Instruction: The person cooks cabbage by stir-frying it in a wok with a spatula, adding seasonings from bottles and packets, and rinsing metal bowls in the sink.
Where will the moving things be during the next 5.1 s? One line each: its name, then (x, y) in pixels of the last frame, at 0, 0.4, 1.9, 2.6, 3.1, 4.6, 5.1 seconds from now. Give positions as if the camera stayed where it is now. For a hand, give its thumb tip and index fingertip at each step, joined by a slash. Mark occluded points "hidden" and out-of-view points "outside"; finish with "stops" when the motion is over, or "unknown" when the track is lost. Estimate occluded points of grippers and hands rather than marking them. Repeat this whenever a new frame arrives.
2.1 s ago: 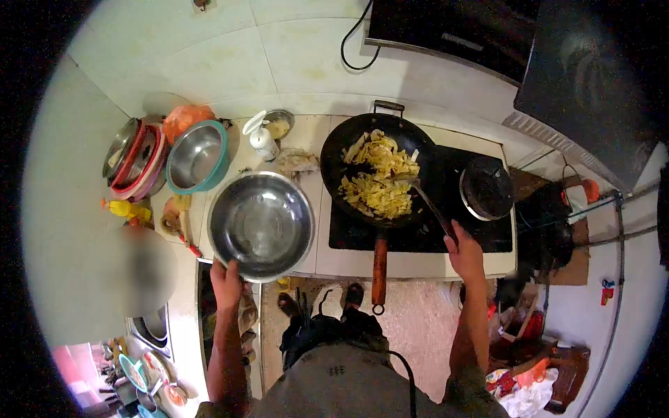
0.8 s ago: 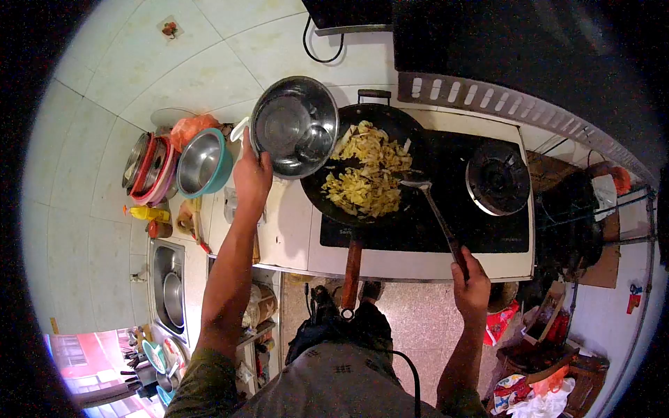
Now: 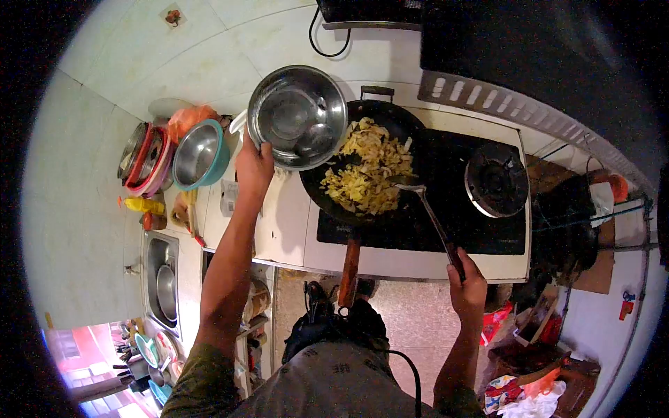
stainless steel bowl: (298, 117) (224, 186) (207, 228) stops
metal spatula with dark handle: (432, 215) (396, 197) (390, 171) (420, 167) (402, 145) (367, 197) (411, 186)
left hand: (265, 144)/(249, 124) (208, 222)/(211, 223) (282, 278)/(289, 284) (372, 278)/(369, 281) (299, 319)/(300, 322) (300, 357)/(303, 359) (296, 357)/(300, 358)
right hand: (453, 267)/(462, 250) (414, 228)/(418, 212) (407, 204)/(414, 191) (441, 195)/(442, 183) (416, 161)/(421, 149) (404, 215)/(398, 195) (452, 210)/(453, 193)

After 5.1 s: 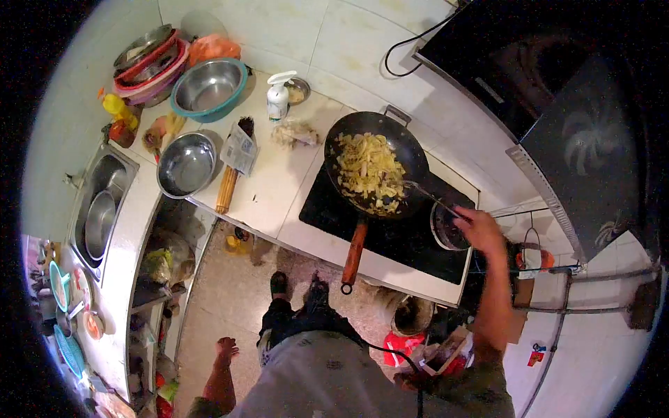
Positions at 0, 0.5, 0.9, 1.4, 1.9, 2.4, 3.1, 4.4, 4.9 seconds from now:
metal spatula with dark handle: (431, 196) (420, 212) (434, 183) (391, 158) (417, 216) (388, 190) (403, 197) (405, 192) (413, 207)
left hand: (228, 337)/(231, 338) (232, 345)/(234, 345) (239, 351)/(241, 351) (225, 338)/(227, 338) (228, 343)/(231, 344) (223, 331)/(224, 333) (222, 329)/(223, 334) (221, 315)/(218, 323) (228, 310)/(216, 306)
right hand: (457, 221)/(457, 211) (457, 227)/(451, 217) (452, 202)/(448, 206) (415, 176)/(410, 183) (447, 238)/(446, 225) (415, 222)/(413, 206) (422, 221)/(426, 208) (412, 220)/(417, 206) (433, 242)/(450, 227)

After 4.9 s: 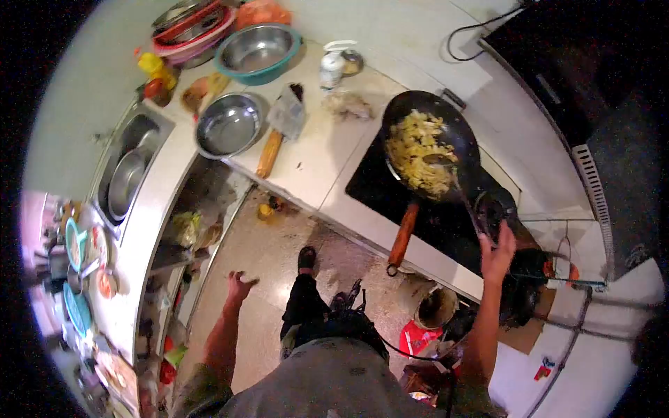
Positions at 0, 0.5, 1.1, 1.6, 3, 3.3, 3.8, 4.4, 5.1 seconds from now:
red and white seasoning packet: hidden hidden (437, 283) (435, 285) (505, 189) (496, 168) (487, 163) (488, 162) (477, 165)
left hand: (253, 281)/(241, 275) (278, 300)/(266, 284) (256, 296)/(249, 291) (277, 331)/(268, 325) (241, 303)/(243, 309) (247, 307)/(249, 312) (243, 298)/(244, 302) (244, 302)/(246, 306) (242, 293)/(243, 296)
right hand: (484, 234)/(502, 220) (454, 318)/(466, 309) (409, 311)/(411, 311) (437, 289)/(437, 290) (505, 194)/(503, 198) (491, 173)/(491, 179) (482, 170)/(482, 174) (486, 164)/(487, 165) (479, 166)/(478, 170)

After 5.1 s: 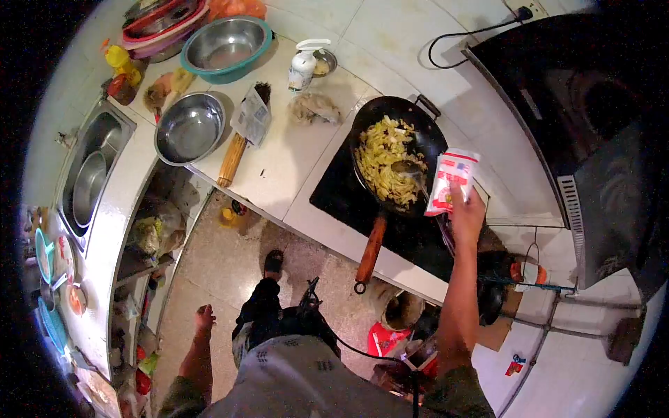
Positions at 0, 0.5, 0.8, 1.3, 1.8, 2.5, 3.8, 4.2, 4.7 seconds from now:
red and white seasoning packet: (452, 182) (450, 184) (455, 184) (445, 187) (446, 187) (437, 192) (454, 197) (446, 187) (453, 189)
left hand: (208, 304)/(209, 306) (209, 305)/(211, 308) (207, 303)/(209, 306) (207, 306)/(210, 308) (212, 313)/(214, 316) (209, 307)/(211, 311) (215, 286)/(216, 287) (210, 299)/(212, 300) (211, 283)/(214, 285)
right hand: (454, 184)/(452, 187) (454, 184)/(450, 187) (455, 185)/(452, 189) (451, 186)/(449, 190) (447, 185)/(447, 189) (445, 193)/(444, 198) (455, 202)/(462, 201) (448, 189)/(450, 190) (453, 191)/(454, 194)

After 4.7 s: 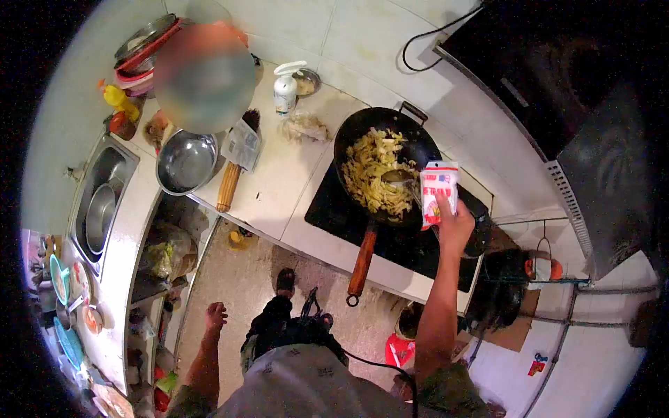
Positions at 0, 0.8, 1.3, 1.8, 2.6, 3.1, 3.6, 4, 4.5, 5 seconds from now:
red and white seasoning packet: (439, 193) (455, 242) (471, 366) (476, 401) outside outside outside outside outside outside
left hand: (219, 302)/(223, 304) (294, 278)/(290, 263) (468, 375)/(477, 368) (473, 403)/(477, 397) outside outside/(180, 417) (202, 415)/(193, 410) (194, 410)/(192, 407) outside/(174, 416) outside
right hand: (437, 196)/(441, 198) (467, 247)/(456, 231) (465, 363)/(464, 342) (480, 398)/(484, 395) outside outside outside outside outside outside

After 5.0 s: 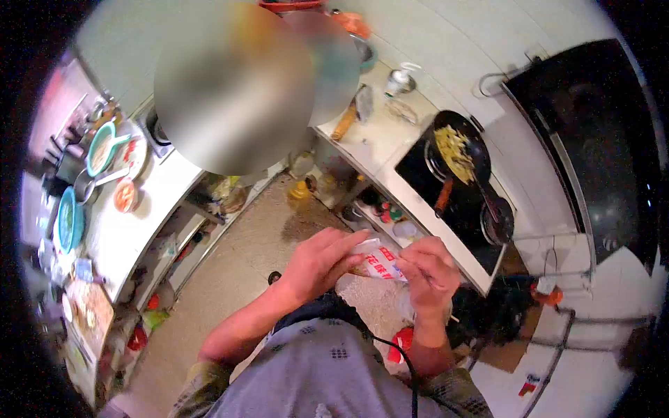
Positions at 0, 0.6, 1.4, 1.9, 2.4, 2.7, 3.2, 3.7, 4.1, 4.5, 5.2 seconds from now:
red and white seasoning packet: (376, 261) (489, 227) (498, 159) (490, 149) (489, 160) (491, 166) (502, 170) (509, 189) (469, 280) (434, 288) (441, 268)
left hand: (357, 259)/(364, 234) (458, 229)/(460, 208) (330, 214)/(326, 211) (301, 172)/(299, 171) (311, 168)/(309, 168) (319, 188)/(317, 186) (315, 258)/(310, 257) (285, 253)/(284, 256) (268, 199)/(271, 207) (291, 244)/(283, 247) (283, 268)/(273, 269)
right hand: (398, 260)/(404, 254) (477, 234)/(479, 225) (494, 165)/(496, 165) (487, 153)/(490, 154) (484, 166)/(488, 168) (487, 172)/(491, 172) (503, 174)/(506, 176) (506, 191)/(506, 188) (465, 280)/(464, 277) (431, 287)/(428, 289) (432, 274)/(434, 276)

